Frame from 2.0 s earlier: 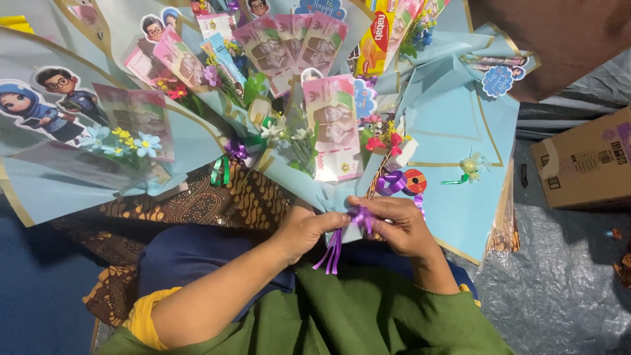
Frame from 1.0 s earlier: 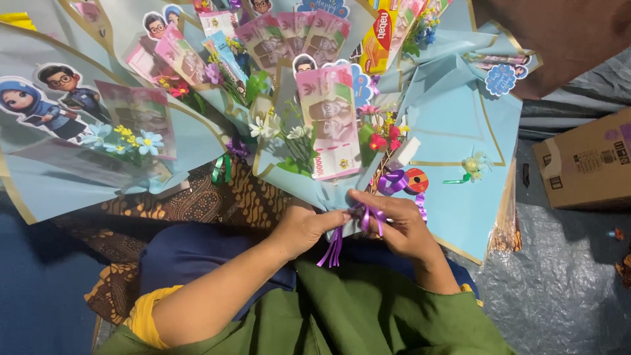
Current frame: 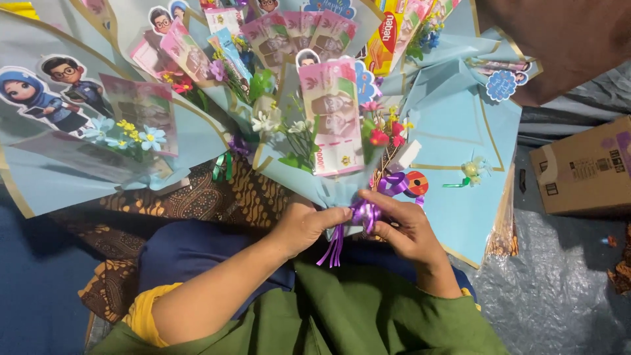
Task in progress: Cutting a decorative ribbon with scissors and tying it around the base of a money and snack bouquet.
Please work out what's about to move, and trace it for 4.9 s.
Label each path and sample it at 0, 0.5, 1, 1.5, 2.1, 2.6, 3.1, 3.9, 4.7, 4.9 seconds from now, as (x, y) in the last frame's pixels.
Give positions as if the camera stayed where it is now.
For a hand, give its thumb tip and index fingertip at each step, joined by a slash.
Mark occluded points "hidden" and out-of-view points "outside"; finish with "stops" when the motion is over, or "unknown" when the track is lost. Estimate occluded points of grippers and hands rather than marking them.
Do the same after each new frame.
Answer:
small money bouquet in blue wrap: (331, 140) (329, 141) (340, 144) (344, 153) (340, 143) (328, 139) (339, 145) (324, 135) (341, 143) (337, 142)
scissors with light blue handles: hidden hidden hidden hidden hidden hidden hidden (423, 219) (434, 215) (437, 214)
purple ribbon with split ends: (357, 217) (352, 211) (359, 220) (354, 220) (356, 216) (357, 215) (361, 222) (354, 201) (351, 229) (350, 229)
left hand: (346, 223)/(342, 201) (344, 221)/(340, 202) (352, 225)/(350, 201) (350, 222)/(350, 208) (352, 221)/(342, 215) (343, 229)/(346, 211) (346, 223)/(344, 232) (349, 207)/(342, 186) (355, 217)/(349, 201) (359, 215)/(351, 204)
right hand: (370, 224)/(363, 191) (420, 198)/(412, 187) (372, 230)/(366, 200) (384, 205)/(364, 199) (377, 232)/(370, 198) (370, 238)/(369, 203) (366, 230)/(361, 203) (415, 223)/(446, 195) (373, 214)/(355, 204) (377, 212)/(358, 211)

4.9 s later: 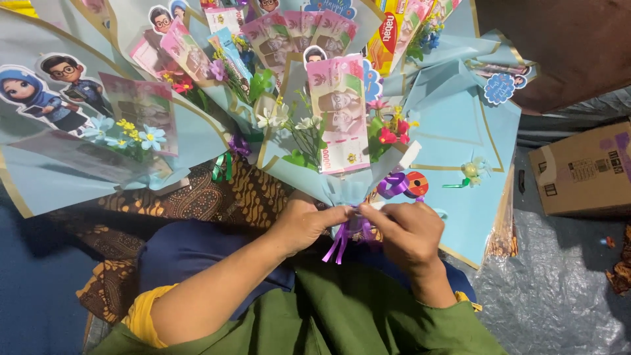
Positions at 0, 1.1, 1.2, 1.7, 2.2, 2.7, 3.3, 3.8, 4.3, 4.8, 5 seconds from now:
small money bouquet in blue wrap: (337, 138) (344, 144) (341, 142) (350, 147) (340, 139) (345, 144) (335, 141) (348, 146) (340, 146) (337, 144) (327, 146)
scissors with light blue handles: (438, 213) (419, 223) (417, 224) (409, 217) (402, 210) (438, 212) (399, 233) hidden hidden hidden hidden
purple ribbon with split ends: (349, 227) (357, 213) (354, 211) (360, 222) (356, 209) (354, 227) (352, 206) (361, 219) (352, 213) (360, 210) (355, 205)
left hand: (359, 213)/(351, 201) (355, 217)/(351, 200) (352, 215)/(346, 199) (352, 223)/(348, 205) (352, 216)/(347, 198) (353, 216)/(353, 202) (341, 204)/(344, 208) (357, 221)/(351, 206) (352, 219)/(346, 210) (360, 214)/(353, 204) (353, 204)/(347, 204)
right hand: (377, 210)/(358, 208) (393, 209)/(378, 202) (413, 213)/(408, 214) (372, 224)/(356, 198) (405, 220)/(400, 192) (383, 207)/(358, 201) (399, 228)/(401, 235) (363, 221)/(356, 201) (434, 213)/(450, 203) (372, 213)/(369, 191) (400, 208)/(398, 184)

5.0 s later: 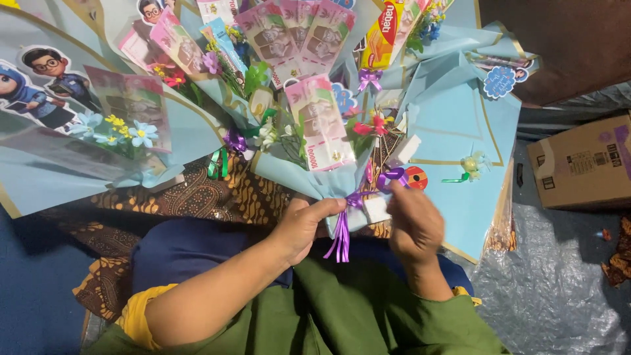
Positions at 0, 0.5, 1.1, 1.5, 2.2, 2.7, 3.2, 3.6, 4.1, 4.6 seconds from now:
small money bouquet in blue wrap: (321, 144) (329, 143) (332, 144) (342, 150) (335, 138) (337, 138) (337, 140) (328, 139) (336, 142) (335, 144)
scissors with light blue handles: hidden hidden (389, 206) hidden hidden hidden hidden (394, 229) (410, 220) (426, 210)
purple ribbon with split ends: (351, 203) (354, 207) (349, 209) (357, 220) (353, 207) (357, 210) (349, 225) (348, 205) (355, 216) (345, 224)
left hand: (348, 202)/(343, 202) (350, 210)/(345, 196) (351, 209)/(344, 207) (354, 217)/(346, 217) (348, 214)/(341, 195) (351, 218)/(341, 188) (349, 213)/(345, 200) (340, 207)/(335, 204) (352, 213)/(346, 204) (353, 211)/(343, 217)
right hand: (396, 205)/(393, 181) (367, 213)/(362, 186) (394, 214)/(385, 184) (373, 221)/(358, 199) (373, 219)/(383, 177) (362, 222)/(367, 193) (363, 219)/(350, 198) (396, 215)/(385, 211) (374, 226)/(363, 198) (373, 209)/(348, 201)

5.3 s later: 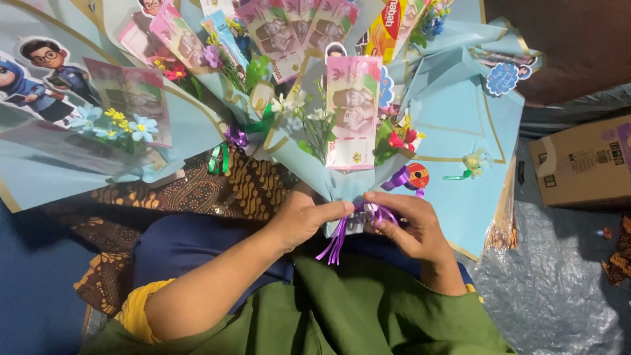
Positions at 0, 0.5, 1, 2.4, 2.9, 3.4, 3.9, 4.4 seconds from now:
scissors with light blue handles: hidden hidden hidden hidden (398, 205) (406, 215) (415, 226) hidden
purple ribbon with split ends: (357, 212) (354, 213) (359, 209) (353, 223) (351, 202) (349, 224) (351, 203) (349, 231)
left hand: (354, 211)/(351, 195) (361, 211)/(353, 210) (355, 206)/(350, 202) (355, 214)/(351, 206) (355, 202)/(343, 205) (355, 210)/(347, 207) (355, 203)/(342, 211) (358, 216)/(355, 210)
right hand: (374, 222)/(367, 199) (390, 207)/(370, 203) (376, 219)/(374, 190) (373, 215)/(355, 200) (396, 214)/(404, 180) (371, 207)/(349, 200) (410, 238)/(408, 227) (367, 219)/(349, 206)

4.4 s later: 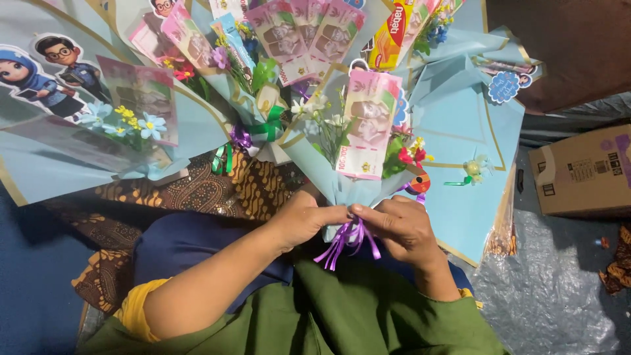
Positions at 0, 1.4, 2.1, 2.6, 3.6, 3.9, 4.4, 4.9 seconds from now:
small money bouquet in blue wrap: (357, 146) (346, 139) (226, 127) (241, 135) (223, 135) (238, 138) (249, 139) (291, 98)
scissors with light blue handles: hidden hidden (345, 253) (335, 197) (347, 226) (330, 200) (354, 213) (379, 189)
purple ribbon with split ends: (351, 231) (354, 210) (322, 153) (334, 158) (322, 141) (331, 147) (339, 149) (344, 182)
left hand: (360, 215)/(356, 210) (360, 208)/(348, 209) (310, 165)/(310, 158) (334, 173)/(324, 170) (316, 157)/(305, 144) (326, 163)/(329, 183) (336, 164)/(328, 157) (333, 174)/(327, 153)
right hand: (369, 219)/(351, 206) (387, 212)/(375, 218) (354, 210)/(336, 183) (336, 202)/(347, 172) (365, 180)/(380, 148) (337, 190)/(349, 160) (365, 171)/(374, 146) (365, 190)/(378, 168)

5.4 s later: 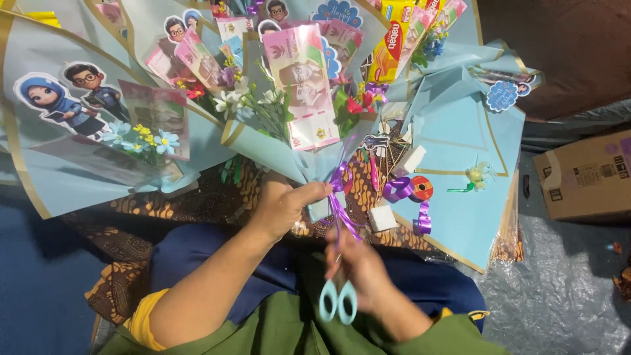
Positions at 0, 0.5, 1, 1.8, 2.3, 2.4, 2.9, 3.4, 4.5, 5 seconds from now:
small money bouquet in blue wrap: (304, 116) (331, 141) (337, 151) (342, 150) (339, 145) (335, 144) (333, 151) (336, 156) (326, 142) (335, 153)
scissors with light blue handles: (338, 281) (372, 265) (359, 218) (384, 226) (401, 246) (401, 214) (380, 210) (373, 217) (386, 208) (386, 216)
purple ribbon with split ends: (338, 195) (343, 219) (348, 219) (358, 213) (349, 216) (350, 213) (349, 215) (355, 216) (350, 206) (356, 218)
left hand: (322, 189)/(327, 182) (330, 209)/(333, 207) (352, 212)/(337, 216) (351, 216)/(336, 220) (351, 212)/(338, 215) (346, 209)/(338, 204) (344, 205)/(336, 201) (354, 208)/(344, 209) (344, 204)/(337, 191) (351, 213)/(345, 204)
right hand: (341, 239)/(330, 235) (376, 260)/(380, 250) (371, 223)/(359, 199) (354, 224)/(374, 215) (395, 261)/(383, 246) (404, 231)/(386, 215) (370, 210)/(364, 197) (348, 232)/(361, 202) (375, 230)/(380, 186) (347, 235)/(366, 211)

